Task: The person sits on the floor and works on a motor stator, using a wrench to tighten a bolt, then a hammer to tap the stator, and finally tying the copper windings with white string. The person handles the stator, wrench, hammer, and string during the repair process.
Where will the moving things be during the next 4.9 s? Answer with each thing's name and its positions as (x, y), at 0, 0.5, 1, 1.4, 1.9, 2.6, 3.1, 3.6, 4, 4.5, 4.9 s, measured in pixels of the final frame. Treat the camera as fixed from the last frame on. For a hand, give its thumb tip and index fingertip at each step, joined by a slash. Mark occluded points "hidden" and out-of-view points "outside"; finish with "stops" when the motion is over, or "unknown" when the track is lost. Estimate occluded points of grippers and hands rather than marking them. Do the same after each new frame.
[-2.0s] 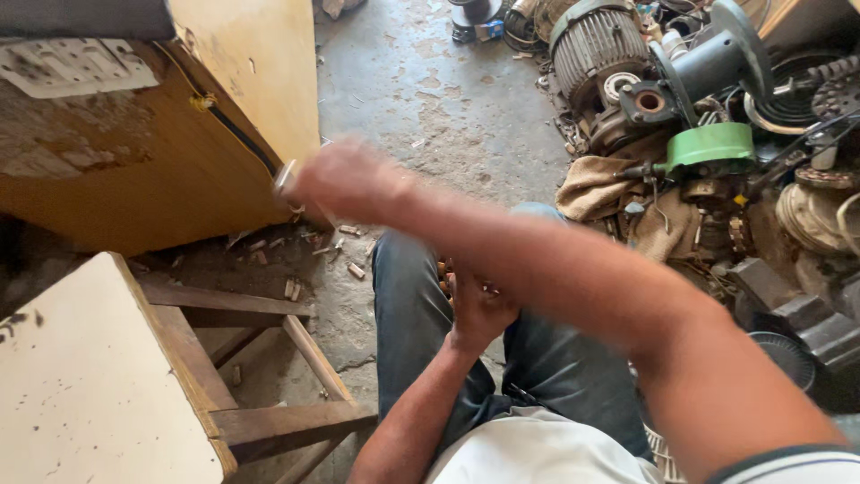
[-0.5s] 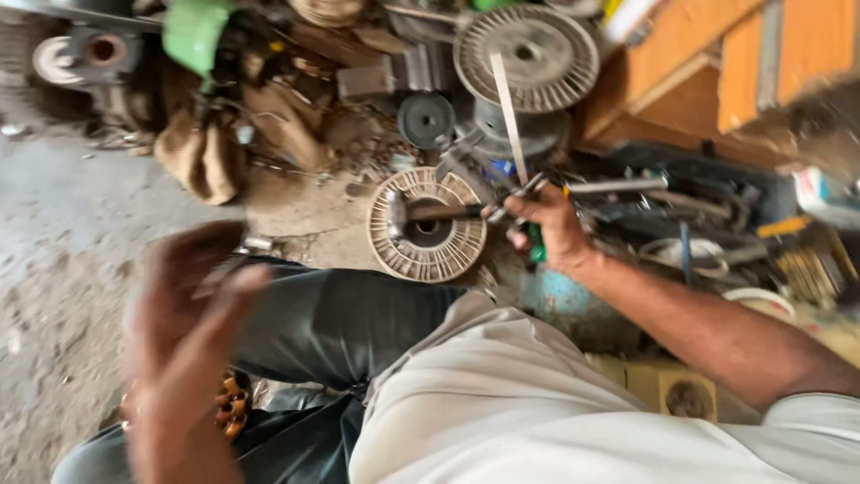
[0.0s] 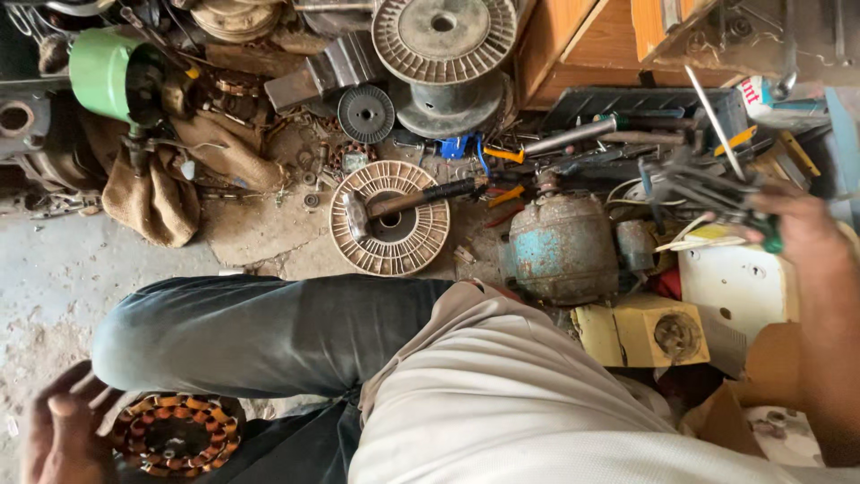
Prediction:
round motor stator with copper windings: (175, 433) (161, 454) outside outside outside outside (181, 467) (181, 469) (213, 447) (215, 445) (195, 461)
left hand: (92, 403)/(73, 369) (125, 409)/(120, 420) (156, 432)/(143, 451) (85, 465)/outside outside (255, 479)/outside (255, 444)/outside (261, 438)/outside (262, 433)/(131, 474) (263, 434)/(133, 474) (270, 435)/(138, 474)
right hand: (740, 199)/(729, 198) (629, 160)/(651, 132) unknown

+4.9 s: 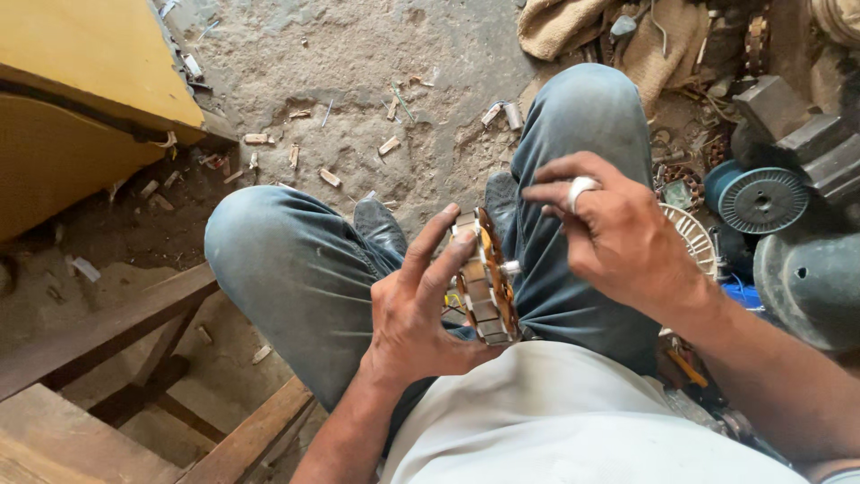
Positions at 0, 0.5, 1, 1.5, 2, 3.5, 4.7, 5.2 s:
round motor stator with copper windings: (484, 278) (470, 283) (449, 279) (455, 295) (449, 301) (456, 271) (468, 273) (475, 272)
left hand: (512, 329)/(467, 234) (504, 364)/(426, 219) (416, 352)/(421, 213) (392, 356)/(452, 229) (383, 370)/(444, 227) (497, 327)/(414, 225) (464, 283)/(473, 271) (465, 289)/(473, 271)
right hand: (553, 223)/(528, 215) (509, 280)/(495, 260) (488, 256)/(471, 231) (474, 290)/(468, 263) (475, 293)/(469, 214) (502, 264)/(488, 262) (504, 268)/(496, 235) (508, 265)/(497, 216)

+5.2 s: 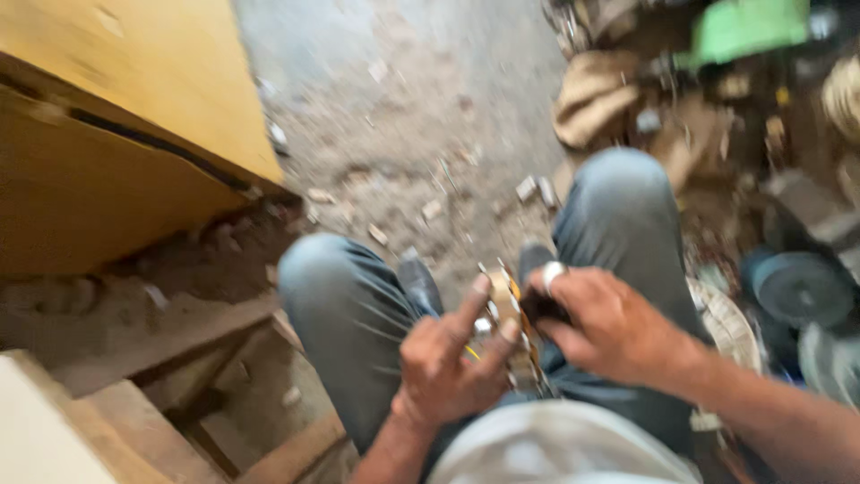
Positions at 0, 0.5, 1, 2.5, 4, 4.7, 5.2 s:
round motor stator with copper windings: (512, 327) (520, 332) (490, 318) (484, 313) (488, 333) (497, 325) (481, 299)
left hand: (501, 342)/(512, 324) (510, 364)/(522, 326) (495, 348)/(481, 304) (491, 343)/(476, 304) (503, 384)/(434, 278) (526, 404)/(451, 275) (513, 367)/(440, 249)
right hand: (541, 324)/(534, 279) (532, 318)/(526, 285) (527, 316)/(518, 290) (528, 331)/(517, 304) (519, 326)/(508, 303) (546, 301)/(526, 279) (526, 298)/(509, 268)

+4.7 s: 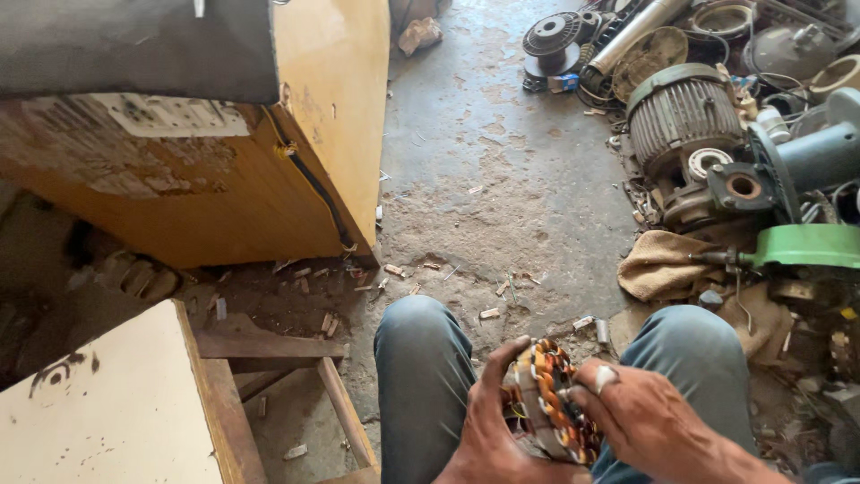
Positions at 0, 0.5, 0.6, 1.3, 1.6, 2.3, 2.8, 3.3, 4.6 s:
round motor stator with copper windings: (550, 403) (558, 368) (565, 370) (582, 384) (604, 385) (621, 395) (598, 391) (594, 335) (510, 311)
left hand: (581, 473)/(528, 342) (567, 441)/(518, 320) (574, 442)/(523, 319) (566, 463)/(534, 325) (574, 459)/(548, 316) (601, 460)/(577, 320) (545, 442)/(599, 326) (555, 356)/(606, 310) (576, 373)/(576, 325)
right hand: (591, 401)/(577, 375) (582, 387)/(574, 354) (577, 388)/(570, 358) (583, 411)/(579, 386) (588, 405)/(593, 384) (608, 405)/(622, 385) (697, 418)/(706, 410) (685, 463)/(689, 446) (577, 451)/(546, 410)

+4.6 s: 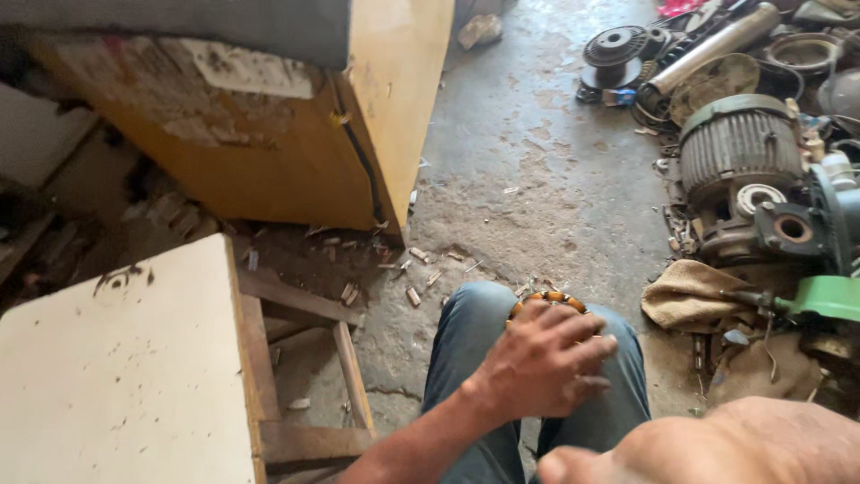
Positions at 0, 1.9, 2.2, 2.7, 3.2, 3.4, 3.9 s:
round motor stator with copper windings: (548, 317) (546, 347) stops
left hand: (603, 391)/(609, 342) (456, 178)/(446, 164) (448, 300)/(444, 288) (481, 348)/(476, 337) (485, 347)/(479, 331) (539, 413)/(524, 370) (510, 418)/(518, 400)
right hand: (604, 466)/(577, 420) (556, 343)/(552, 330) (547, 349)/(546, 334) (610, 362)/(608, 340) (591, 386)/(596, 371) (568, 416)/(574, 408) (532, 432)/(536, 419)

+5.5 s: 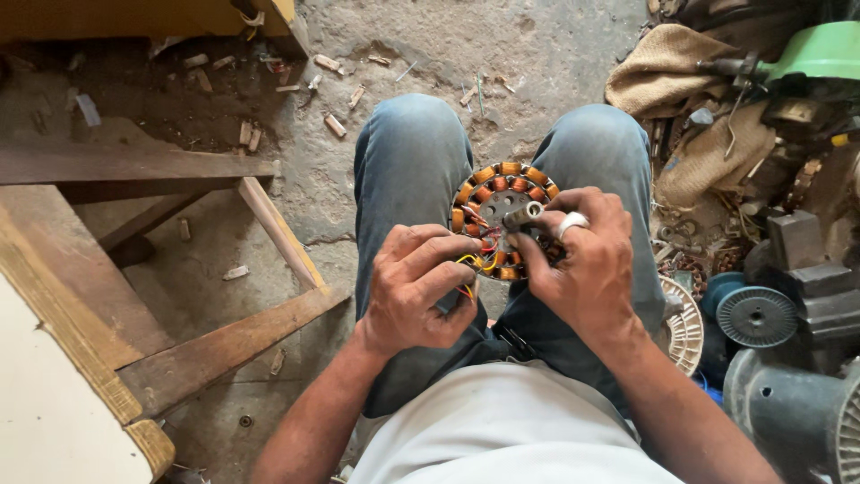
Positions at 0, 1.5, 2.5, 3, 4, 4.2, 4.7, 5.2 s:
round motor stator with copper windings: (508, 221) (512, 248) (543, 213) stops
coil of white string: hidden hidden (675, 81) (665, 110) (627, 101) (633, 101) (665, 114) (714, 136)
right hand: (525, 242)/(537, 223) (555, 229)/(562, 217) (746, 236)/(767, 221) (732, 234)/(754, 221) (757, 240)/(770, 248) (777, 248)/(788, 255) (795, 257)/(811, 255) outside

